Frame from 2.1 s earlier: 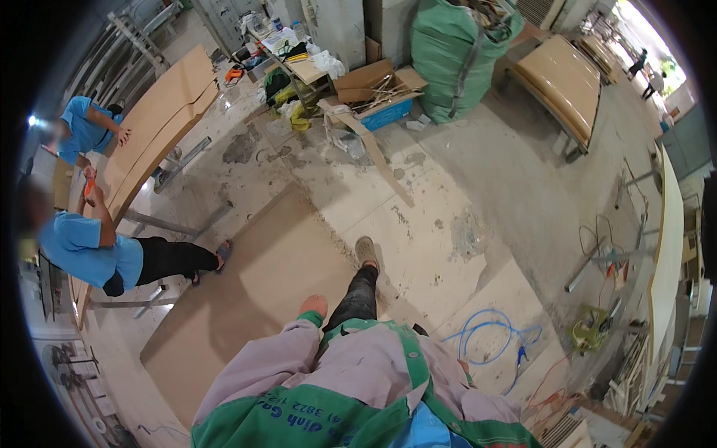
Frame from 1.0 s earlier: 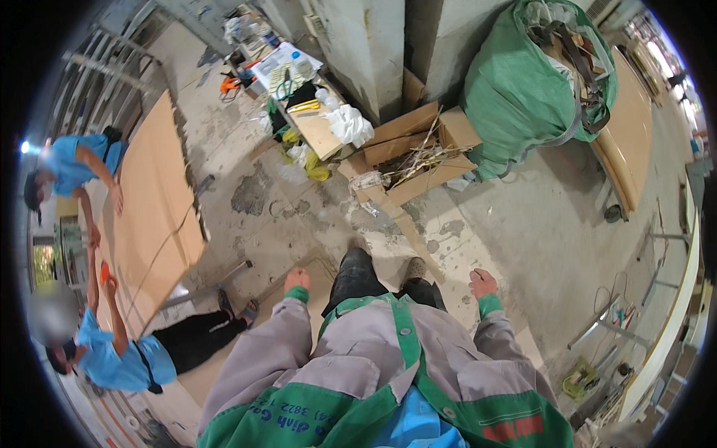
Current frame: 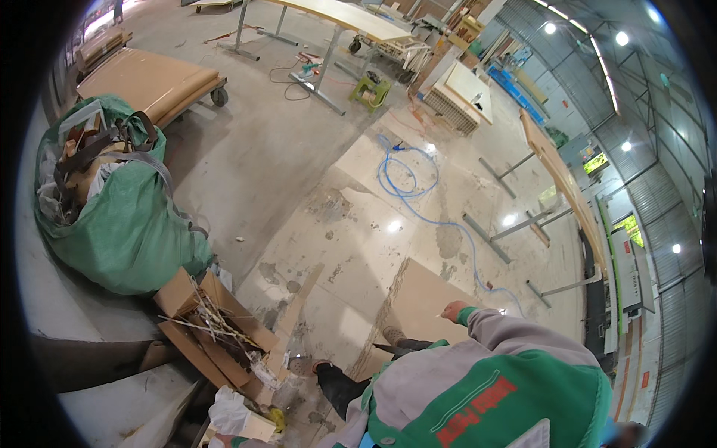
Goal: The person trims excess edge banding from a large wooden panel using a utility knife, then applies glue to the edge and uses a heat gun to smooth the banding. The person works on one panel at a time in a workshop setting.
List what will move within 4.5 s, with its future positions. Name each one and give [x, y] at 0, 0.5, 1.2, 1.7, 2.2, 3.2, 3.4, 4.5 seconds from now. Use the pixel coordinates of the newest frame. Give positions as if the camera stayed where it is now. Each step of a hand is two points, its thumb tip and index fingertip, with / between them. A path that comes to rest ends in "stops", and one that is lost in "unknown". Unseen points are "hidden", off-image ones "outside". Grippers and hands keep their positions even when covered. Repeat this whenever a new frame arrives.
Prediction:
small translucent glue bottle: hidden hidden [275, 322] [284, 155] [262, 139] [274, 51] stops
left hand: [222, 405]/[212, 413] [250, 412]/[246, 425] [289, 311]/[269, 320] [295, 159]/[280, 158] [273, 137]/[259, 143] [280, 51]/[273, 55] [277, 54]/[270, 58] [277, 50]/[268, 57]
right hand: [441, 317]/[445, 316] [429, 308]/[429, 307] [414, 256]/[414, 258] [409, 235]/[407, 239] [371, 126]/[372, 130] [318, 60]/[320, 65] [302, 45]/[302, 48] [319, 72]/[318, 72]

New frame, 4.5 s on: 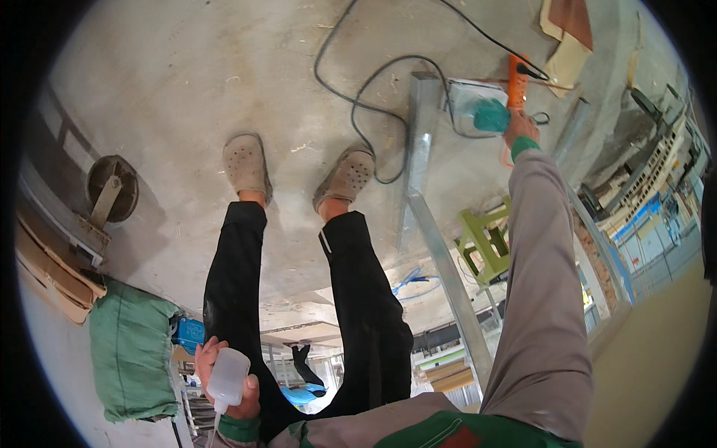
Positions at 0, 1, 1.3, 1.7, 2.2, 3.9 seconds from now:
small translucent glue bottle: [229, 377] [149, 330] [120, 395] outside [516, 405] [565, 357]
teal electric sander: [484, 112] outside outside [418, 428] [440, 414] [616, 331]
left hand: [255, 377]/[213, 345] [174, 337]/[156, 314] [155, 401]/[112, 373] outside [511, 399]/[520, 396] [564, 360]/[567, 352]
right hand: [507, 124]/[512, 110] outside outside [404, 445]/[406, 438] [429, 427]/[429, 423] [598, 351]/[607, 350]

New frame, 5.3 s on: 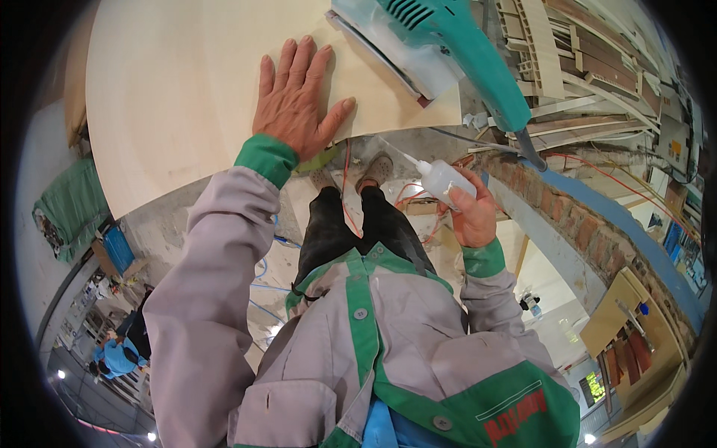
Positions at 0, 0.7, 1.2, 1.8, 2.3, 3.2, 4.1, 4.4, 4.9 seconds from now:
small translucent glue bottle: [446, 183] [441, 172] [446, 170] [447, 169] [461, 173] [466, 174] [483, 177] [491, 178] [437, 177]
right hand: [454, 190]/[448, 168] [447, 174]/[441, 162] [448, 173]/[446, 160] [453, 172]/[449, 161] [467, 176]/[463, 164] [474, 178]/[466, 165] [489, 178]/[481, 170] [497, 180]/[490, 169] [445, 179]/[436, 169]

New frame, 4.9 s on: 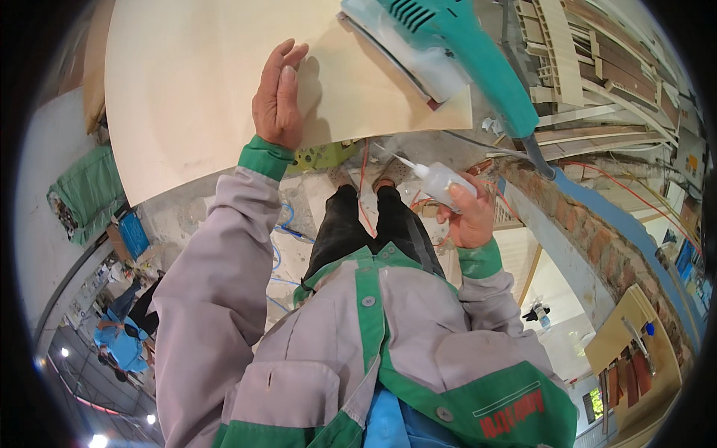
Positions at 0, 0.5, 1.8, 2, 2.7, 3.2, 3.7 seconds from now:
small translucent glue bottle: [447, 185] [428, 174] [327, 188] [219, 112] [178, 95] [178, 95] hidden
teal electric sander: [439, 47] [439, 47] [439, 47] [439, 47] [439, 43] [410, 133] [410, 138]
left hand: [287, 70]/[290, 44] [283, 68]/[290, 45] [324, 200]/[328, 156] [241, 119]/[230, 99] [401, 33]/outside [420, 88]/[409, 83] [385, 96]/[380, 97]
right hand: [455, 187]/[447, 176] [433, 174]/[427, 163] [346, 199]/[349, 160] [447, 112]/[493, 58] [471, 84]/[478, 27] [487, 155]/[455, 83] [468, 158]/[416, 76]

